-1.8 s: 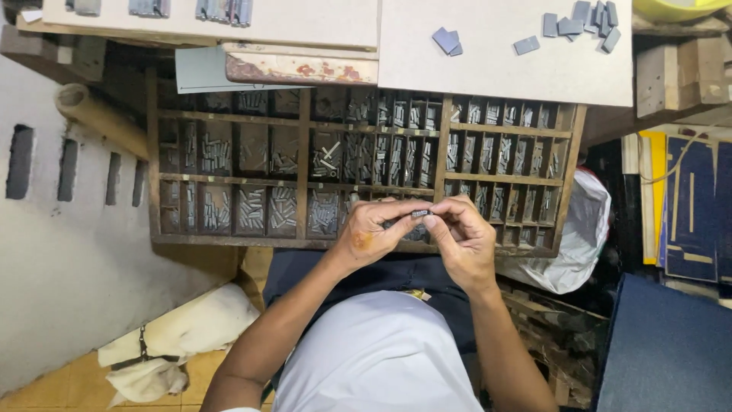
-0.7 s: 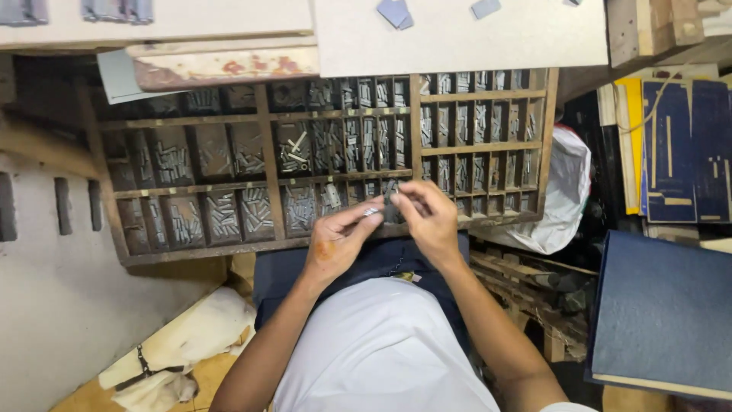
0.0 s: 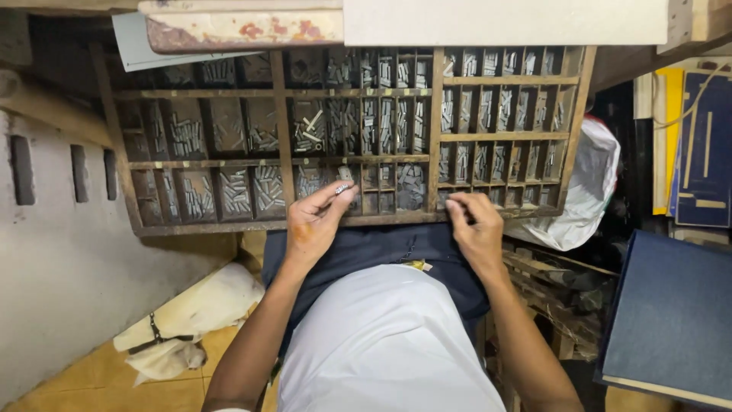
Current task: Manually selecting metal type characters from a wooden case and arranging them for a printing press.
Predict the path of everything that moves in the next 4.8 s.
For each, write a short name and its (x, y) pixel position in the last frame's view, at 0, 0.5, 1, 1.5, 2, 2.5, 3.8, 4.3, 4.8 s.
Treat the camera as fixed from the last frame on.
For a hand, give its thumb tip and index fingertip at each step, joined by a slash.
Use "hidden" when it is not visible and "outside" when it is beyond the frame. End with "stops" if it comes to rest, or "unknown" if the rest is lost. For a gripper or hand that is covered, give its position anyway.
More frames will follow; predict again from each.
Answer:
row of metal type pieces: (342, 189) (376, 217) (422, 235) (436, 243) (430, 238) (420, 217) (401, 214) (392, 216) (394, 213)
left hand: (352, 193)/(352, 180) (382, 218)/(386, 207) (426, 236)/(434, 226) (435, 241)/(449, 231) (430, 239)/(442, 228) (424, 219)/(430, 207) (408, 219)/(412, 204) (402, 222)/(405, 208) (402, 220)/(405, 207)
right hand: (450, 199)/(450, 194) (419, 197)/(419, 197) (437, 210)/(432, 210) (447, 211)/(448, 211) (452, 216)/(451, 217) (475, 202)/(472, 197) (460, 184)/(461, 180) (484, 202)/(488, 189) (587, 77)/(589, 71)

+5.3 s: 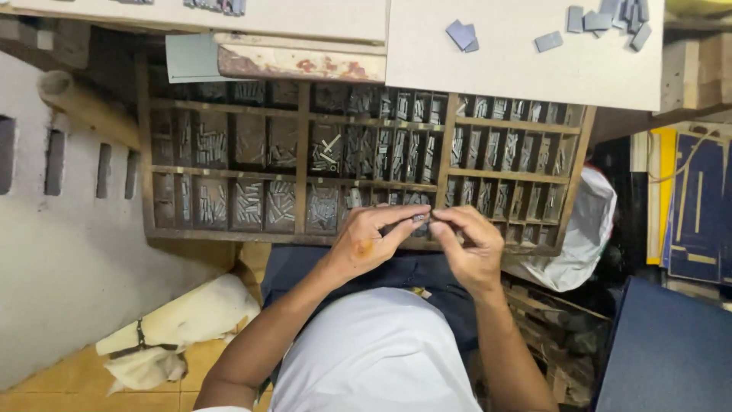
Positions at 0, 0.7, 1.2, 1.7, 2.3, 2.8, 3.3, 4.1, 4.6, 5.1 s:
row of metal type pieces: (420, 217) (416, 224) (391, 224) (401, 222) (411, 224) (409, 229) (405, 223) (400, 222) hidden hidden
left hand: (415, 221)/(427, 208) (410, 227)/(425, 211) (396, 230)/(402, 217) (406, 225)/(415, 213) (408, 226)/(419, 209) (406, 231)/(414, 213) (402, 230)/(408, 222) (397, 222)/(405, 214) (325, 188)/(327, 182) (293, 164)/(295, 165)
right hand: (430, 221)/(433, 212) (417, 226)/(422, 219) (570, 169)/(572, 169) (428, 160)/(430, 153) (409, 228)/(412, 215) (413, 223)/(413, 222) (428, 203)/(427, 206) (460, 162)/(461, 155) (418, 225)/(414, 217) (646, 110)/(643, 103)

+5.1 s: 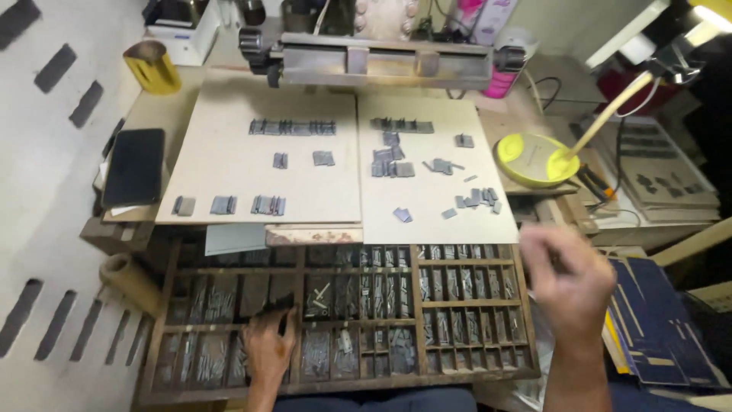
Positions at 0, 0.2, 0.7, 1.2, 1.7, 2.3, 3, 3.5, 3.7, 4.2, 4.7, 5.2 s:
row of metal type pieces: hidden hidden hidden hidden (382, 264) (394, 340) (372, 339) (378, 304) (381, 305) (399, 322) (390, 325) (396, 328)
small bunch of grey metal type: (441, 167) (441, 167) (441, 167) (450, 171) (438, 195) hidden hidden hidden hidden hidden hidden hidden
thin metal type piece: (470, 179) (470, 179) (470, 179) (470, 179) (470, 179) (470, 179) (470, 179) (483, 162) (478, 256) (439, 291) (410, 316) hidden
left hand: (293, 309)/(293, 311) (294, 313)/(293, 311) (294, 312)/(289, 321) (296, 315)/(298, 307) (382, 288)/(380, 269) (381, 343)/(389, 318) (382, 345)/(382, 324) (390, 317)/(390, 297) (393, 310)/(392, 293) (392, 321)/(404, 310) stops
right hand: (519, 239)/(515, 236) (507, 160)/(502, 152) (439, 163)/(444, 163) (447, 174)/(451, 165) (443, 209)/(449, 205) (399, 341)/(394, 313) (490, 179)/(483, 171) (487, 170)/(491, 184) (481, 257)/(477, 244) (412, 316)/(409, 304) (422, 319)/(419, 313) (411, 329)/(402, 324)

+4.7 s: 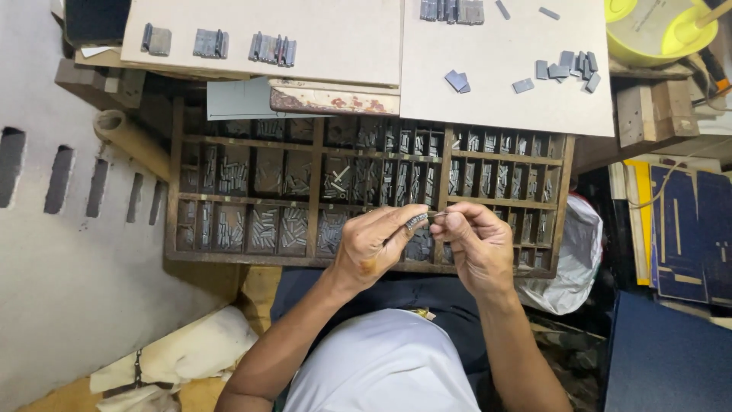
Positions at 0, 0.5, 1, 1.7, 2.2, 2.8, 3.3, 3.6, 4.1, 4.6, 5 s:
row of metal type pieces: (416, 221) (422, 225) (419, 226) (421, 235) (389, 230) (384, 242) (389, 241) (386, 239) (422, 210) (409, 191) (407, 206)
left hand: (420, 220)/(427, 210) (418, 222)/(429, 211) (424, 224)/(433, 213) (422, 234)/(435, 226) (397, 236)/(400, 225) (389, 245)/(393, 237) (394, 248)/(398, 234) (394, 247)/(397, 227) (406, 212)/(423, 189) (400, 204)/(417, 184) (395, 203)/(416, 188)
right hand: (451, 217)/(448, 210) (437, 226)/(427, 221) (428, 231)/(433, 218) (439, 233)/(437, 234) (521, 146)/(520, 147) (534, 196)/(533, 190) (599, 52)/(592, 40) (558, 11)/(548, 21) (440, 207)/(431, 193) (438, 193)/(436, 174) (420, 196)/(426, 174)

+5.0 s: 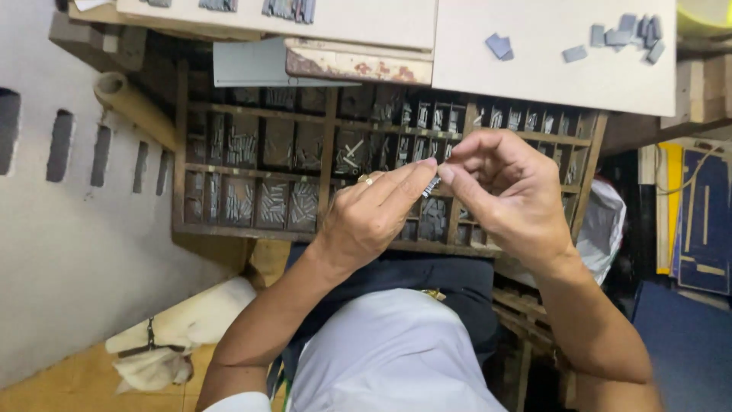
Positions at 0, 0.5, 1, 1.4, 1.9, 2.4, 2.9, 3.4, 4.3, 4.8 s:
row of metal type pieces: (431, 185) (394, 207) (356, 216) (354, 216) (351, 219) (354, 221) (352, 220) (358, 223) (394, 233) (396, 233)
left hand: (418, 182)/(443, 166) (394, 210)/(404, 197) (360, 215)/(363, 207) (357, 216)/(361, 208) (354, 220)/(359, 213) (357, 219)/(362, 212) (355, 221)/(361, 212) (359, 224)/(365, 214) (394, 232)/(402, 224) (396, 233)/(404, 224)
right hand: (444, 175)/(452, 150) (442, 211)/(437, 198) (400, 224)/(397, 210) (413, 244)/(412, 231) (425, 232)/(423, 227) (400, 227)/(399, 209) (402, 226)/(403, 215) (403, 217)/(402, 210) (442, 220)/(432, 211) (443, 221)/(433, 208)

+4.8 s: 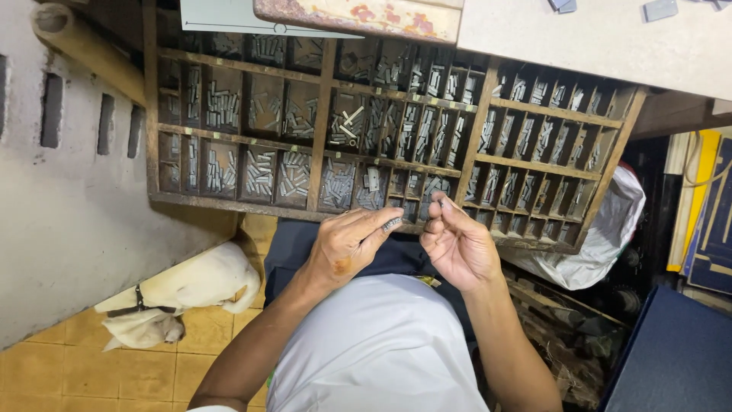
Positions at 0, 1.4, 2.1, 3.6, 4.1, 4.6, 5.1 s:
row of metal type pieces: (391, 223) (388, 227) (380, 214) (463, 170) (455, 176) (368, 204) (437, 216)
left hand: (392, 223)/(401, 214) (392, 227)/(399, 218) (385, 221)/(391, 198) (477, 173)/(488, 156) (467, 177)/(482, 164) (379, 210)/(382, 203) (443, 219)/(456, 208)
right hand: (445, 208)/(435, 194) (543, 216)/(551, 210) outside (478, 173)/(489, 150) (463, 176)/(472, 165) (520, 232)/(522, 225) (499, 226)/(499, 215)

